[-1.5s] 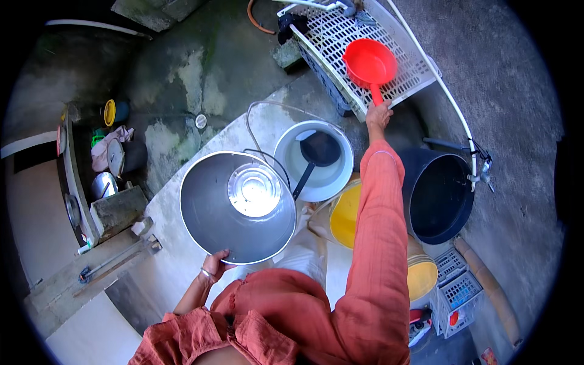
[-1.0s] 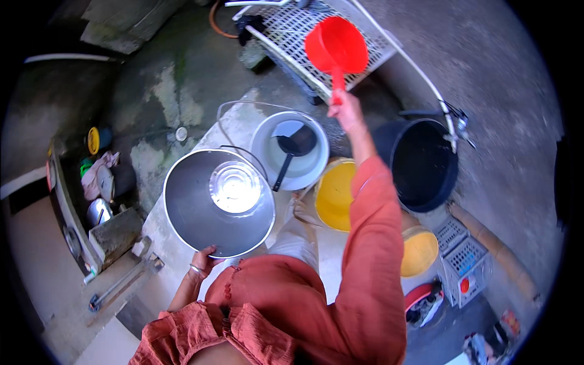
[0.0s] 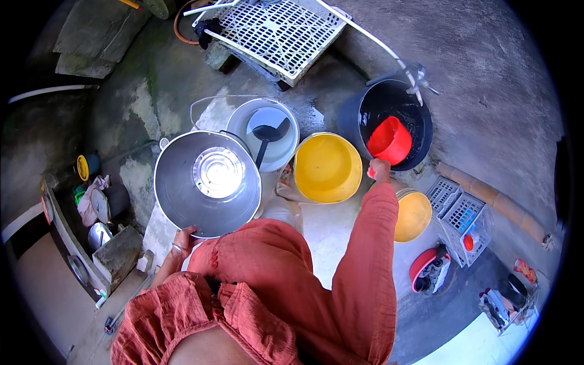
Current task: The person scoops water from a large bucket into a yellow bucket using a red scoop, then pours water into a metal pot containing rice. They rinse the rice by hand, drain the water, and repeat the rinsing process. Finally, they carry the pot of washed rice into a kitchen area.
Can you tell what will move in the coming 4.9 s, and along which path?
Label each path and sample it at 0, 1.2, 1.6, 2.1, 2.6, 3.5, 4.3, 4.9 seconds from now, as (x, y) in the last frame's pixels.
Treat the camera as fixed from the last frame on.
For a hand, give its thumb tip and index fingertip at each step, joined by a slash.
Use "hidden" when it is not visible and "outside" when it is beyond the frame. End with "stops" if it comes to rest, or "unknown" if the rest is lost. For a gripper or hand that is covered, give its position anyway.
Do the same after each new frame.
red plastic scoop: (389, 142) (241, 146) (222, 147) (209, 164) (325, 125) (401, 145) (383, 128) (390, 178)
metal pot with wire handle: (207, 184) (199, 173) (194, 174) (181, 180) (196, 173) (203, 178) (204, 195) (200, 183)
left hand: (195, 227)/(199, 226) (186, 213)/(193, 212) (185, 214)/(192, 211) (185, 216)/(192, 213) (183, 217)/(189, 216) (188, 223)/(191, 222) (186, 236)/(188, 236) (178, 221)/(180, 222)
right hand: (371, 160)/(373, 162) (267, 220)/(271, 204) (252, 217)/(257, 201) (266, 202)/(261, 191) (300, 185)/(305, 181) (378, 166)/(382, 169) (376, 146)/(374, 145) (360, 212)/(363, 204)

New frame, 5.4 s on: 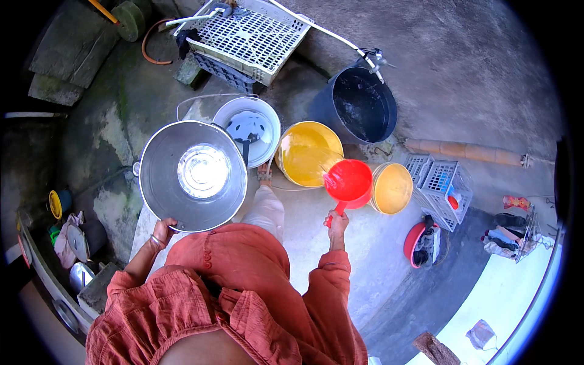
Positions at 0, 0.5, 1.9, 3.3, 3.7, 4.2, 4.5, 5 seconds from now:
red plastic scoop: (349, 184) (346, 167) (360, 103) (351, 169) (348, 150) (371, 116) (351, 113) (364, 106)
metal pot with wire handle: (193, 176) (194, 174) (198, 180) (200, 175) (201, 175) (203, 183) stops
left hand: (174, 220)/(176, 222) (175, 220)/(178, 221) (186, 224)/(189, 226) (182, 220)/(185, 223) (184, 220)/(187, 223) (187, 228)/(190, 229) (191, 233)/(193, 234) (185, 238)/(187, 233)
right hand: (332, 211)/(334, 211) (333, 207)/(345, 201) (351, 121)/(348, 119) (329, 204)/(339, 200) (344, 194)/(357, 186) (365, 134)/(368, 133) (345, 122)/(346, 122) (354, 132)/(351, 129)

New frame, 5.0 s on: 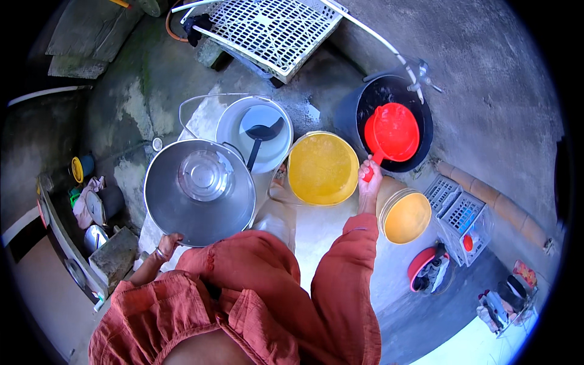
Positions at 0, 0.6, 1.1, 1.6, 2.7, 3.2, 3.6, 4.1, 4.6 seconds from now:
red plastic scoop: (391, 134) (344, 207) (334, 226) (326, 207) (283, 150) stops
metal pot with wire handle: (200, 193) (198, 185) (189, 187) (170, 197) (149, 214) (138, 215) (134, 213) (120, 205) (129, 186)
black long-handled ladle: (263, 133) (263, 133) (263, 133) (263, 133) (266, 131) (245, 136) (257, 65) (286, 39) (268, 38)
left hand: (179, 243)/(181, 239) (176, 231)/(179, 232) (166, 224)/(169, 226) (149, 233)/(153, 232) (148, 257)/(152, 255) (141, 251)/(146, 250) (140, 246)/(144, 244) (127, 235)/(132, 232) (136, 209)/(140, 207)
right hand: (373, 163)/(371, 157) (338, 232)/(339, 227) (328, 233)/(331, 233) (328, 230)/(338, 228) (254, 161)/(260, 159) (269, 180)/(262, 183) (286, 181)/(278, 178) (256, 82)/(266, 75) (217, 99)/(218, 78)

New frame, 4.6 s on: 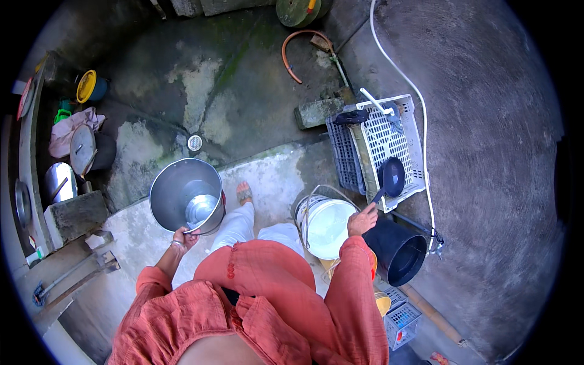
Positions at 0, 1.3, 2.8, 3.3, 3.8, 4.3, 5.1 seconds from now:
metal pot with wire handle: (187, 196) (211, 228) hidden hidden hidden hidden hidden
black cloth: (351, 117) (351, 117) (351, 117) (351, 117) (351, 117) (351, 118) (390, 138)
left hand: (187, 228)/(194, 229) (226, 254)/(228, 253) (199, 262)/(196, 262) (163, 224)/(162, 223) (237, 124)/(243, 124) (283, 137)/(292, 137) (337, 125)/(338, 124)
right hand: (360, 214)/(374, 205) (296, 200)/(294, 184) (385, 324)/(381, 327) (389, 262)/(387, 253) (353, 126)/(351, 126) (351, 118)/(348, 125) (394, 195)/(403, 203)

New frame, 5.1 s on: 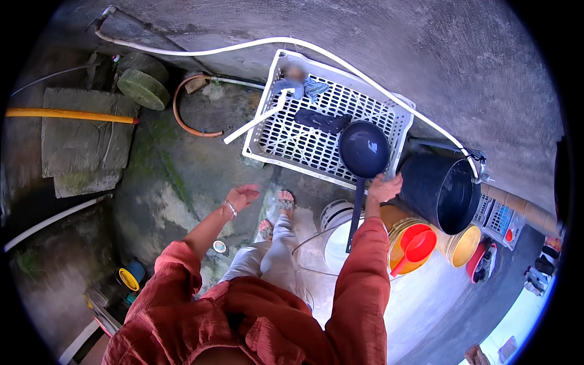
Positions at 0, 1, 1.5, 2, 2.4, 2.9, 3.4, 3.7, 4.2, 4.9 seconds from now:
black long-handled ladle: (364, 152) (364, 152) (364, 152) (364, 152) (364, 152) (364, 152) (362, 152) (355, 149) (355, 145) (407, 180)
left hand: (254, 195)/(257, 188) (276, 169)/(276, 166) (277, 174)/(277, 168) (256, 191)/(258, 182) (254, 202)/(257, 194) (254, 210)/(258, 201) (261, 211)/(264, 200) (281, 207)/(284, 196) (286, 195)/(288, 187) (296, 196)/(299, 187)
right hand: (382, 175)/(399, 173) (380, 195)/(382, 198) (380, 193)/(393, 191) (289, 226)/(292, 222) (297, 256)/(300, 257) (371, 274)/(372, 270) (395, 232)/(399, 229) (374, 214)/(389, 202) (350, 204)/(352, 206) (369, 243)/(380, 241)

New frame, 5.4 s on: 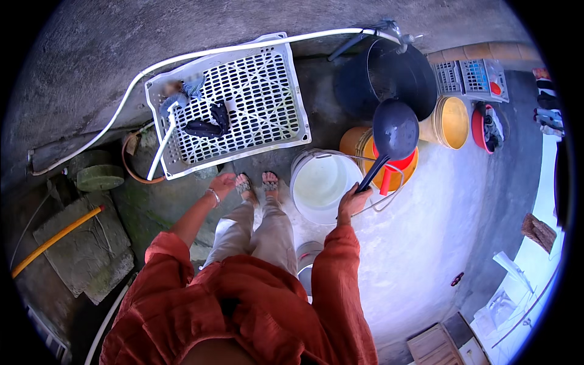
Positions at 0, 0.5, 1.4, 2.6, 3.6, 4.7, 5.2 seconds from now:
black long-handled ladle: (395, 132) (394, 126) (396, 117) stops
left hand: (234, 184)/(234, 176) (231, 191)/(231, 184) (231, 192)/(232, 184) (233, 193)/(235, 185) (227, 170)/(228, 170) (227, 158)/(228, 158) (232, 161)/(233, 159)
right hand: (357, 185)/(368, 186) (378, 178)/(386, 183) (357, 155)/(361, 162) (346, 146)/(361, 159) (312, 116)/(330, 111) (295, 50)/(303, 36) (292, 47)/(301, 31)

